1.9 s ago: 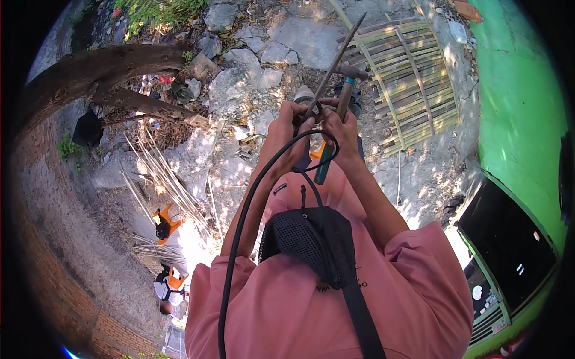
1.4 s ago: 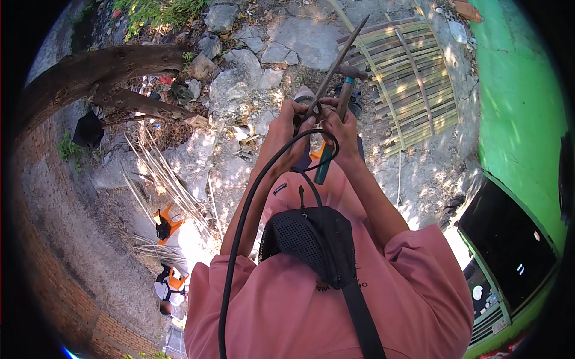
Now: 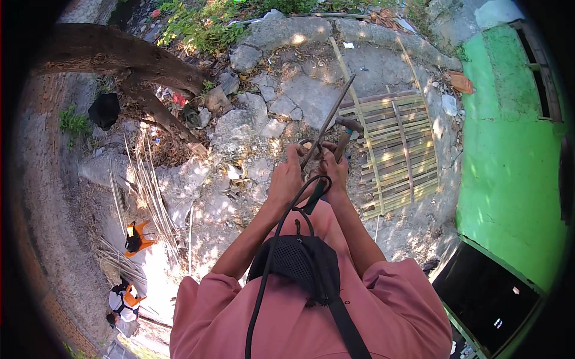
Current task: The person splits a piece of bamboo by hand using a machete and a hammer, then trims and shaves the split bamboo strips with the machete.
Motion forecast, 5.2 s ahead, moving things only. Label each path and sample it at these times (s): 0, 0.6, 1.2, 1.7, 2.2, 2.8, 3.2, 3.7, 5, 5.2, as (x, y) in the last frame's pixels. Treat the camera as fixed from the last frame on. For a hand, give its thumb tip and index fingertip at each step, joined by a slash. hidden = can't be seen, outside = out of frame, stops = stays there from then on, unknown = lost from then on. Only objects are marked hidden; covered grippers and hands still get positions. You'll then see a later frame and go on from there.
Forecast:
machete: (328, 121) (337, 113) (333, 103) (335, 103) (332, 103) (339, 101) (337, 97) (344, 109) (330, 104) (332, 108)
hammer with teal grip: (339, 153) (367, 142) (352, 140) (348, 141) (361, 124) (349, 141) (347, 134) (336, 142) (348, 134) (357, 132)
thick bamboo pole: (308, 150) (316, 138) (313, 132) (314, 132) (315, 129) (318, 128) (315, 126) (320, 133) (309, 129) (311, 130)
left hand: (310, 170)/(298, 153) (311, 153)/(297, 135) (311, 145)/(295, 131) (313, 147)/(298, 133) (311, 144)/(296, 129) (311, 142)/(299, 128) (315, 134)/(296, 127) (314, 143)/(302, 129) (298, 148)/(294, 144) (298, 150)/(295, 146)
right hand: (324, 147)/(323, 143) (364, 141)/(355, 135) (353, 146)/(354, 140) (351, 146)/(352, 142) (360, 131)/(362, 129) (354, 138)/(357, 136) (353, 136)/(354, 132) (341, 146)/(345, 147) (348, 140)/(344, 141) (357, 138)/(353, 139)

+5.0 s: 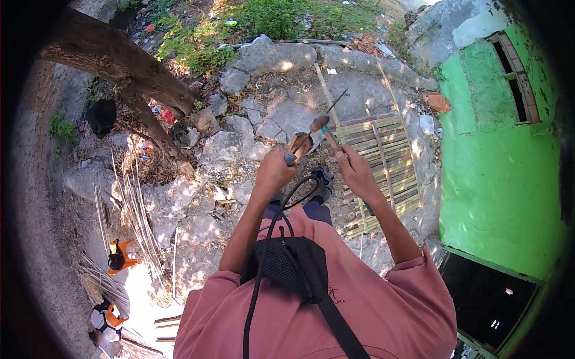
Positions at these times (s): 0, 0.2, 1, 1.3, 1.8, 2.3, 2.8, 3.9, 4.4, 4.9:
machete: (320, 123) (321, 127) (326, 128) (325, 127) (323, 126) (322, 131) (319, 133) (318, 135) (317, 138) (314, 136)
hammer with teal grip: (337, 148) (346, 145) (335, 158) (355, 153) (335, 154) (346, 144) (362, 138) (353, 144) (341, 152) (337, 152)
left hand: (291, 162)/(287, 160) (291, 164)/(288, 161) (297, 170)/(290, 164) (296, 168)/(289, 165) (293, 168)/(286, 165) (293, 173)/(288, 169) (290, 172)/(284, 168) (288, 174)/(286, 169) (291, 177)/(286, 171) (283, 175)/(282, 171)
right hand: (338, 153)/(334, 155) (347, 150)/(342, 152) (335, 162)/(338, 162) (352, 155)/(352, 154) (336, 160)/(336, 159) (345, 149)/(342, 154) (359, 142)/(353, 148) (350, 147)/(351, 145) (347, 156)/(346, 156) (337, 158)/(337, 161)

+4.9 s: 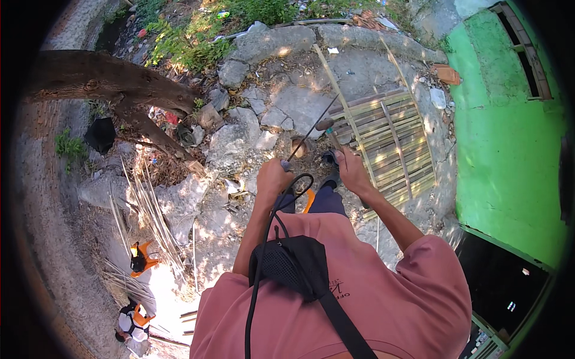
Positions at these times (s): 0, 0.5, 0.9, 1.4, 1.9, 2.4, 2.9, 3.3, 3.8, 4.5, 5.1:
machete: (313, 128) (309, 132) (305, 132) (307, 137) (307, 141) (296, 142) (300, 138) (295, 141) (304, 149) (301, 140) (307, 142)
hammer with teal grip: (338, 145) (334, 139) (333, 149) (327, 148) (319, 151) (319, 150) (330, 154) (321, 150) (320, 153) (332, 143) (327, 143)
thick bamboo pole: (301, 146) (295, 150) (290, 152) (292, 153) (292, 159) (288, 160) (291, 162) (285, 163) (292, 168) (293, 162) (304, 157)
left hand: (284, 172)/(283, 168) (286, 175)/(281, 171) (285, 175)/(280, 170) (284, 175)/(282, 171) (285, 180)/(283, 177) (280, 182)/(278, 182) (281, 178)/(280, 178) (278, 180)/(277, 181) (286, 184)/(285, 183) (287, 179)/(284, 177) (291, 175)/(287, 175)
right hand: (337, 152)/(339, 154) (336, 144)/(338, 144) (334, 156)/(337, 158) (330, 155)/(333, 158) (323, 155)/(327, 158) (326, 161)/(329, 158) (337, 162)/(339, 160) (333, 157)/(334, 154) (327, 160)/(330, 160) (333, 150)/(335, 148) (330, 149)/(333, 152)

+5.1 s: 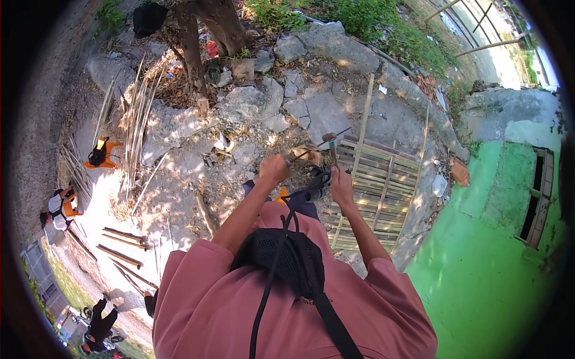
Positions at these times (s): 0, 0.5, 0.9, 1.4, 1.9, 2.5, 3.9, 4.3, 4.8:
machete: (317, 146) (311, 141) (314, 148) (308, 140) (303, 137) (300, 138) (309, 141) (304, 140) (304, 146)
hammer with teal grip: (334, 158) (332, 150) (317, 157) (324, 157) (320, 152) (327, 145) (321, 159) (314, 156) (315, 155)
thick bamboo pole: (305, 157) (298, 155) (299, 159) (292, 154) (290, 152) (286, 153) (292, 153) (286, 151) (287, 161)
left hand: (285, 165)/(282, 163) (282, 168)/(277, 164) (279, 169)/(277, 165) (278, 166)/(277, 163) (274, 164)/(272, 161) (271, 165)/(270, 163) (278, 168)/(274, 165) stops
right hand: (334, 165)/(334, 169) (332, 162)/(332, 166) (319, 165)/(320, 165) (326, 168)/(328, 169) (321, 162)/(323, 166) (325, 152)/(325, 151) (318, 164)/(321, 164) stops

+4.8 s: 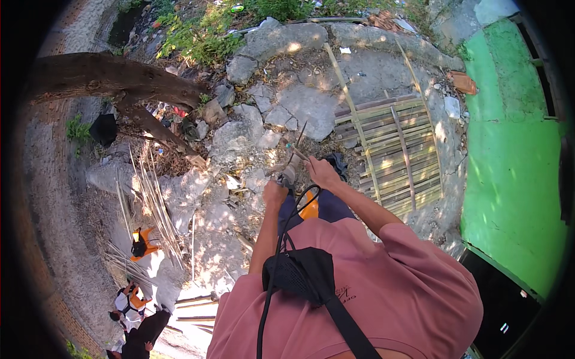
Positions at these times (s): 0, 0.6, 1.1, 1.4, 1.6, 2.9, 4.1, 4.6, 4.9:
machete: (295, 149) (292, 149) (298, 149) (281, 157) (279, 153) (303, 136) (322, 141) (310, 141) (314, 148)
hammer with teal grip: (302, 155) (308, 150) (315, 157) (333, 162) (347, 174) (347, 202) (320, 153) (314, 152) (315, 155)
thick bamboo pole: (287, 171) (289, 168) (288, 170) (271, 181) (267, 174) (291, 135) (285, 148) (289, 148) (292, 153)
left hand: (282, 185)/(277, 182) (282, 185)/(279, 184) (286, 182)/(280, 181) (278, 189)/(273, 189) (276, 187)/(272, 187) (274, 143)/(279, 138) (274, 149)/(276, 145) (275, 149)/(277, 144) (280, 149)/(282, 147)
right hand: (306, 161)/(312, 161) (307, 161)/(313, 158) (319, 162)/(325, 162) (335, 168)/(338, 173) (345, 177)/(347, 183) (342, 205)/(341, 211) (320, 161)/(324, 160) (316, 161)/(318, 163) (315, 163)/(319, 165)

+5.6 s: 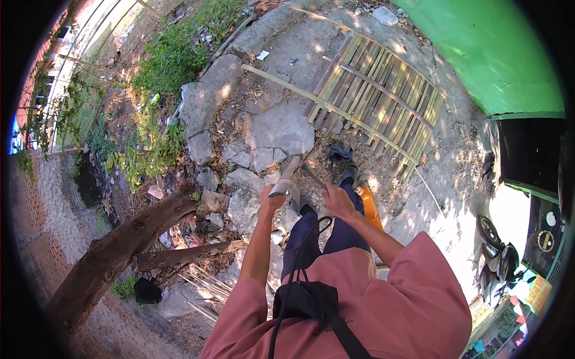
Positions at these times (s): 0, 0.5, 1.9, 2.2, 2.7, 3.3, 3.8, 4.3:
machete: (301, 162) (290, 164) (295, 154) (284, 147) (290, 154) (302, 145) (302, 159) (295, 165)
hammer with teal grip: (315, 178) (309, 170) (390, 212) (390, 224) (371, 208) (366, 166) (312, 178) (321, 176)
thick bamboo pole: (286, 180) (274, 181) (276, 176) (251, 162) (251, 171) (270, 152) (281, 172) (309, 166)
left hand: (280, 193)/(276, 187) (269, 188)/(269, 179) (272, 185)/(271, 182) (260, 179)/(258, 173) (258, 174)/(259, 163) (279, 168)/(276, 161) (279, 177)/(280, 173) (279, 177)/(280, 170)
right hand: (324, 188)/(327, 185) (313, 184)/(316, 180) (385, 211)/(383, 216) (387, 225)/(382, 230) (369, 214)/(369, 220) (365, 174)/(362, 176) (319, 190)/(322, 186) (323, 188)/(325, 186)

